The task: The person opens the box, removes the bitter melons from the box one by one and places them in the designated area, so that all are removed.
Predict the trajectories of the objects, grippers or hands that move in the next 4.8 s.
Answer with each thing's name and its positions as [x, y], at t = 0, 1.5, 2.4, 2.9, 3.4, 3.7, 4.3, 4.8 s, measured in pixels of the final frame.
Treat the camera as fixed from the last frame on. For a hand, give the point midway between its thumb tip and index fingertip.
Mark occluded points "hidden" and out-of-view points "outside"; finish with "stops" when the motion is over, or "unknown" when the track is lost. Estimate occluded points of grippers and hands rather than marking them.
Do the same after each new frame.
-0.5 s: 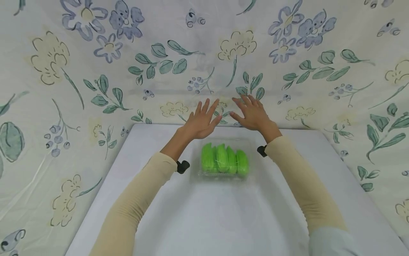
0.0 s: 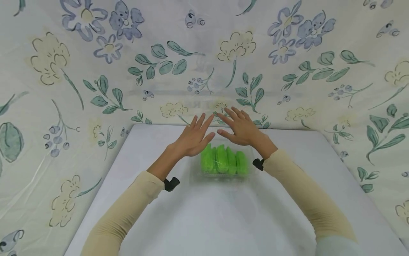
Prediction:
left hand: [210, 123] [193, 165] stops
right hand: [214, 122] [195, 167] stops

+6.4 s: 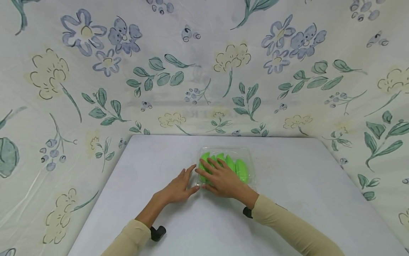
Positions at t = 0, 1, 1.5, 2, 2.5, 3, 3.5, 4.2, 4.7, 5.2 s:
left hand: [194, 176] [186, 169] [196, 156] [226, 158] unknown
right hand: [195, 178] [200, 175] [217, 173] [237, 174] [246, 178] [248, 180] stops

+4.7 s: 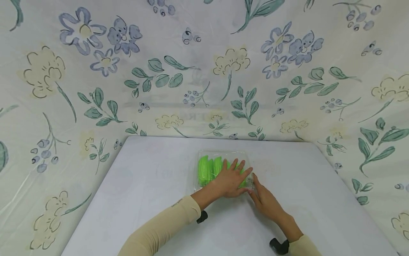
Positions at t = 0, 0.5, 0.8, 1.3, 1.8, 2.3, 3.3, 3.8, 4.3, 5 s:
right hand: [247, 183] [247, 182] [249, 183] [251, 183] [250, 182] [250, 182] [251, 181] [254, 177] [256, 169] [254, 165]

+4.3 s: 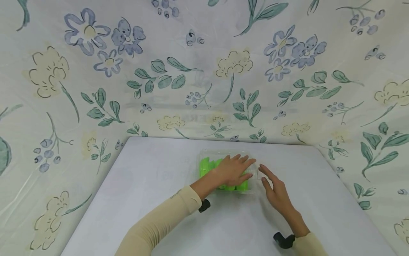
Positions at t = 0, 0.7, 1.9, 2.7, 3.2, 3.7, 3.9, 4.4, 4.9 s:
clear plastic clamshell box: [226, 171] [224, 171] [225, 168] [224, 167] [224, 166] stops
left hand: [250, 168] [234, 146] [187, 160] [193, 176] unknown
right hand: [258, 171] [256, 167] [255, 158] [252, 155] [250, 151] [248, 150] [247, 149] [246, 150] [246, 154]

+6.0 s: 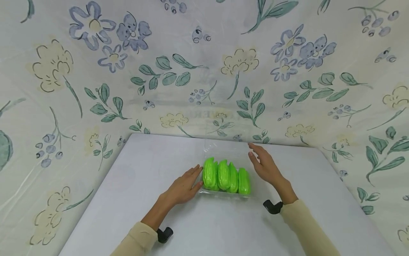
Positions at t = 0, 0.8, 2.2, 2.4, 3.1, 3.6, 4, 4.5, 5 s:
green bitter melon: [224, 175] [224, 175] [224, 174] [225, 173] [236, 166] [249, 163] [261, 167] [266, 175] [263, 181]
right hand: [245, 149] [219, 174] [216, 173] [217, 172] [230, 167] [244, 164] [256, 167] [260, 175] [257, 182]

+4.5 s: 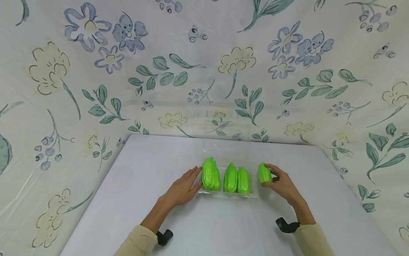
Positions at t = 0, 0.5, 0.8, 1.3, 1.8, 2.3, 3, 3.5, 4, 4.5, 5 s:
green bitter melon: [208, 173] [208, 173] [208, 173] [208, 173] [208, 173] [208, 173] [208, 172] [209, 171] [216, 169] [235, 162] [260, 163]
right hand: [259, 174] [256, 181] [255, 180] [256, 173] [243, 165] [217, 166] [201, 169] [201, 168] [211, 163] [232, 156] [258, 157]

